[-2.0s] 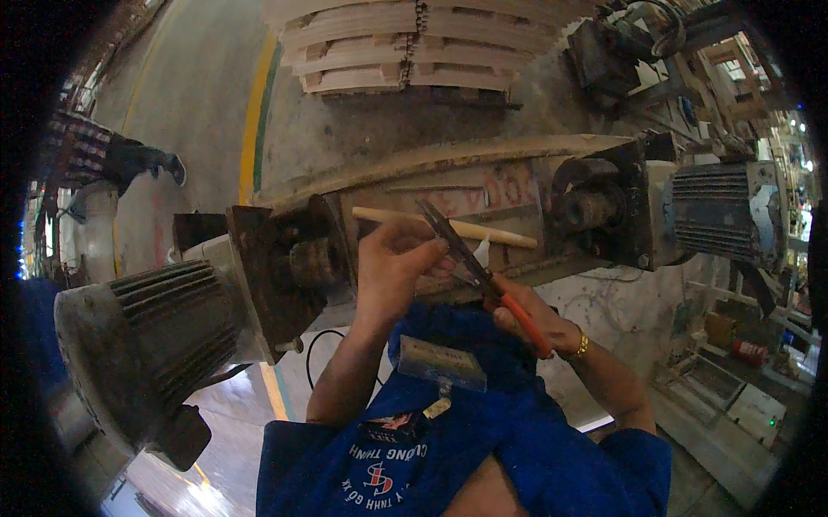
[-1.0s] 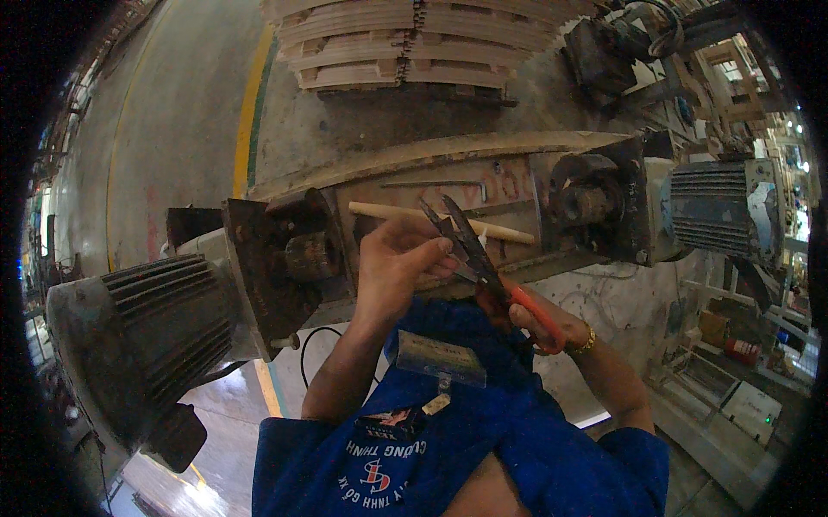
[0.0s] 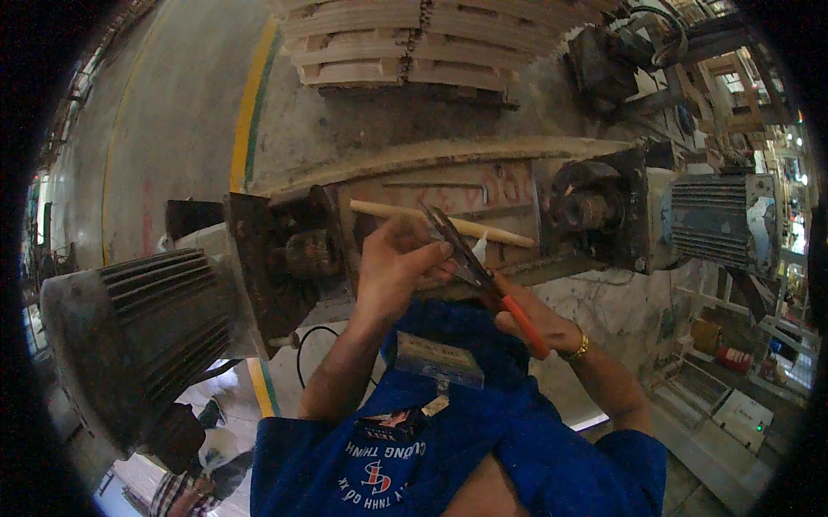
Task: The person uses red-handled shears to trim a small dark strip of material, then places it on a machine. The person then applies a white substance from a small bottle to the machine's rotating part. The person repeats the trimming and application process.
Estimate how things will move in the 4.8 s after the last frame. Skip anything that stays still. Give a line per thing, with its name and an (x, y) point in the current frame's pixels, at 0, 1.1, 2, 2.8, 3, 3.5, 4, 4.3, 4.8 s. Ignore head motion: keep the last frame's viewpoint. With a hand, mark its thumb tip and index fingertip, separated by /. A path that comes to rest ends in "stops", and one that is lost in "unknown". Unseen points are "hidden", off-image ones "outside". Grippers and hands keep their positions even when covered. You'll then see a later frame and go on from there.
red-handled shears: (488, 282) (389, 230) stops
small dark strip: (444, 242) (481, 233) (560, 220) (574, 213) (574, 211) (573, 200) stops
left hand: (445, 245)/(429, 238) (463, 229)/(467, 231) (549, 229)/(549, 224) (566, 221)/(554, 221) (565, 219)/(552, 218) (567, 210)/(554, 201) (564, 207)/(556, 197) (562, 214)/(553, 202) (563, 215)/(553, 205)
right hand: (491, 323)/(480, 274) (499, 251)/(494, 244) (560, 256)/(563, 249) (573, 272)/(573, 267) (585, 275)/(583, 270) (615, 242)/(610, 228) (589, 236)/(590, 204) (577, 232)/(581, 196) (576, 228)/(582, 197)

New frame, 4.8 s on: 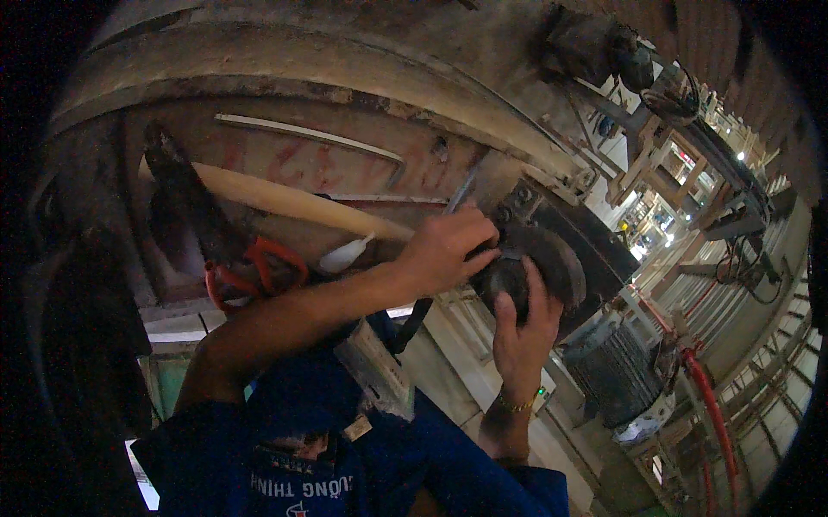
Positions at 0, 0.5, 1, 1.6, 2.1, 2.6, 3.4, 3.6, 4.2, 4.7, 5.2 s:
small dark strip: (510, 255) (513, 256) (509, 244) hidden hidden (499, 233) (513, 242) stops
small white glue bottle: (344, 256) (344, 256) (344, 256) (402, 291) (442, 314) (527, 317) (547, 297) (543, 300) (541, 297) (542, 290) (548, 295)
left hand: (491, 253)/(489, 240) (481, 265)/(498, 255) (484, 261)/(496, 246) (504, 215)/(482, 215) (500, 225)/(474, 229) (490, 232)/(481, 241) (502, 243)/(495, 238) (504, 244)/(497, 240) (509, 246)/(505, 245) (510, 244)/(505, 237) (510, 244)/(504, 238)
right hand: (503, 296)/(529, 259) (512, 300)/(530, 266) (463, 341)/(471, 322) (327, 232)/(353, 213) (425, 315)/(435, 296) (516, 324)/(528, 309) (537, 299)/(557, 297) (533, 303)/(556, 300) (535, 295)/(556, 286) (541, 290)/(558, 281) (547, 293)/(565, 281)

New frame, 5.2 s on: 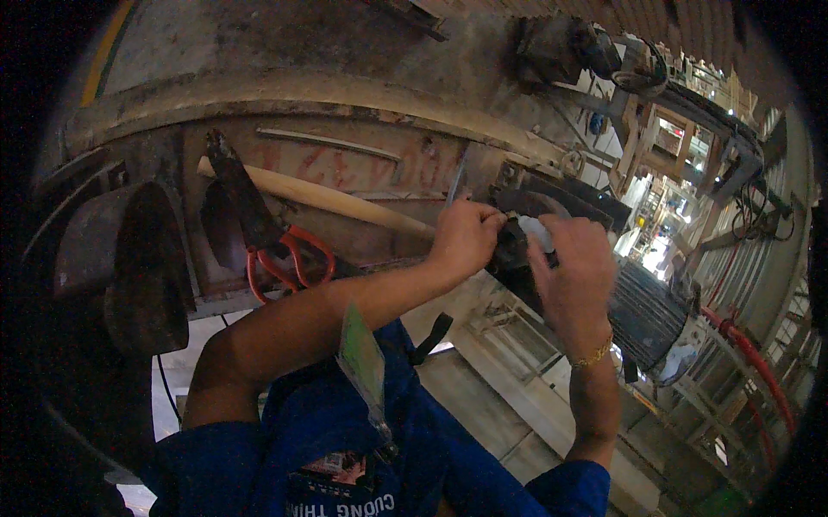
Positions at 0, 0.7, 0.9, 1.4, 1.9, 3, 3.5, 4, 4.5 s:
small white glue bottle: (534, 233) (569, 320) (545, 329) (526, 325) (523, 328) (509, 328) (462, 302) (448, 273) (434, 288)
left hand: (501, 216)/(497, 215) (482, 216)/(484, 209) (479, 217)/(481, 209) (471, 216)/(476, 207) (477, 218)/(490, 208) (456, 214)/(464, 191) (450, 204)/(461, 185) (427, 167)/(438, 153) (449, 201)/(454, 182)
right hand: (539, 241)/(550, 221) (571, 333)/(590, 319) (547, 342)/(565, 327) (534, 336)/(545, 319) (532, 341)/(541, 321) (516, 338)/(521, 325) (460, 314)/(465, 300) (442, 278)/(452, 265) (425, 305)/(433, 293)

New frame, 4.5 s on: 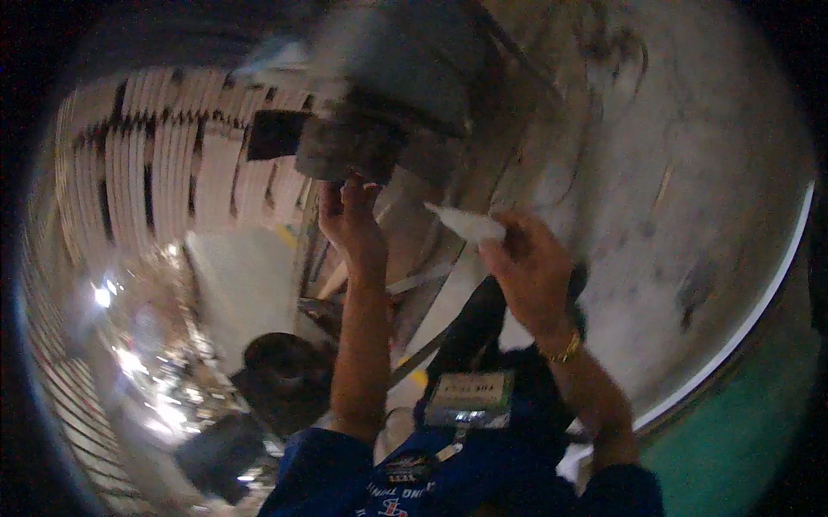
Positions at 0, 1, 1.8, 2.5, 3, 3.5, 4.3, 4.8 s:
small white glue bottle: (470, 225) (403, 117) (354, 126) (350, 143) (357, 159) (402, 152) (581, 187) (582, 180)
left hand: (353, 186)/(348, 173) (300, 143)/(238, 121) (320, 105)/(243, 96) (316, 112)/(238, 105) (318, 106)/(244, 98) (311, 103)/(238, 98) (292, 116)/(241, 111) (299, 125)/(250, 117)
right hand: (483, 252)/(494, 224) (416, 162)/(410, 126) (359, 176)/(343, 147) (351, 188)/(345, 168) (369, 192)/(344, 200) (416, 201)/(399, 195) (588, 191)/(587, 186) (588, 185)/(587, 181)

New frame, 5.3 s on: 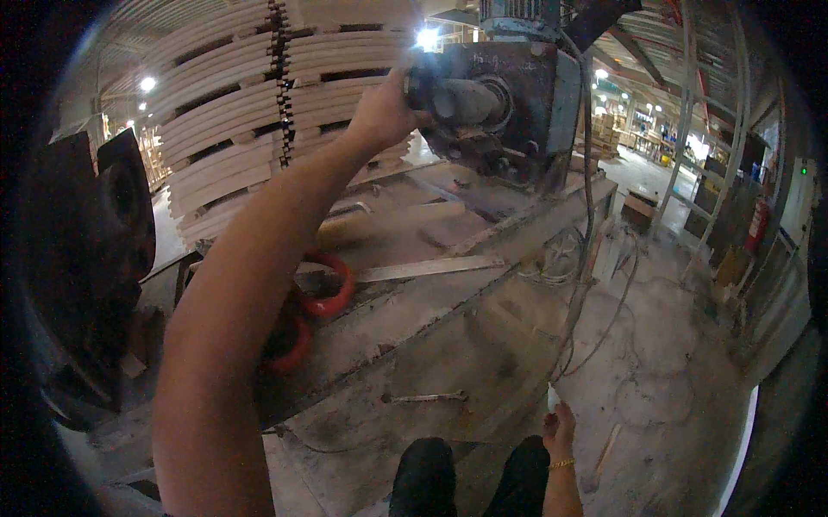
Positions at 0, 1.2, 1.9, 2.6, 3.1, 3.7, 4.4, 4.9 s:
red-handled shears: (305, 300) (305, 300) (305, 300) (305, 300) (305, 300) (252, 345) (305, 194) (445, 141)
small white glue bottle: (554, 399) (522, 435) (629, 432) (407, 258) (381, 179) stops
dark sandpaper sheet: hidden hidden (203, 256) (231, 337) (310, 158) (165, 303) (191, 130) (291, 33)
left hand: (430, 112)/(412, 68) (377, 128)/(374, 124) (290, 273)/(290, 279) (243, 346)/(219, 334) (343, 201)/(301, 164) (189, 307)/(196, 292) (208, 105)/(222, 123) (305, 39)/(302, 50)
right hand: (558, 403)/(557, 401) (518, 437)/(522, 436) (599, 444)/(602, 434) (412, 262)/(413, 254) (356, 191)/(360, 226) (277, 339)/(286, 324) (293, 195)/(306, 225) (445, 111)/(410, 166)

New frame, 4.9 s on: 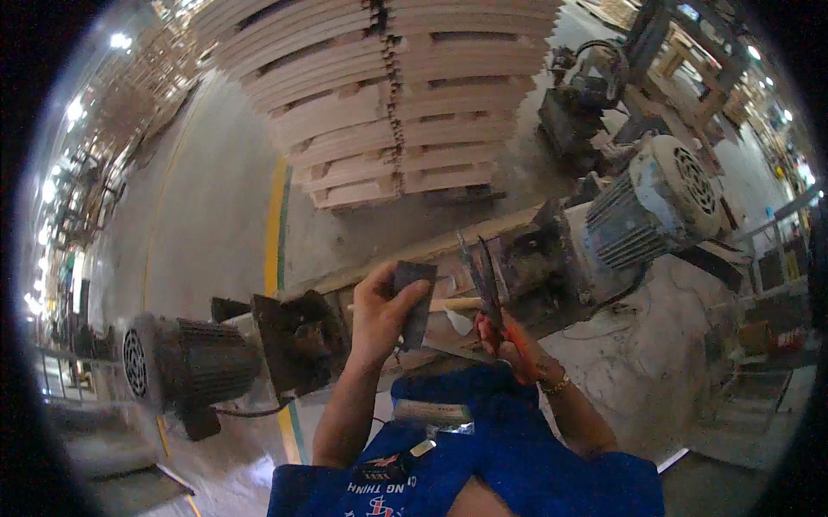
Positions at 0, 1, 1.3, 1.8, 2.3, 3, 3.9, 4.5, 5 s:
red-handled shears: (494, 314) (476, 326) (473, 327) (468, 330) (478, 332) (478, 337) (474, 335) (463, 334) (465, 334)
dark sandpaper sheet: (414, 300) (425, 314) (421, 316) (418, 321) (416, 328) stops
left hand: (422, 286)/(420, 272) (439, 307)/(438, 293) (435, 306)/(435, 292) (432, 309)/(433, 297) (428, 313)/(428, 309) (429, 326)/(429, 318) (420, 316)/(421, 298) stops
right hand: (487, 337)/(474, 312) (482, 364)/(459, 327) (475, 365)/(458, 328) (468, 351)/(458, 333) (483, 363)/(464, 334) (483, 370)/(466, 325) (484, 365)/(461, 334) (469, 364)/(456, 336) (470, 365)/(462, 338)

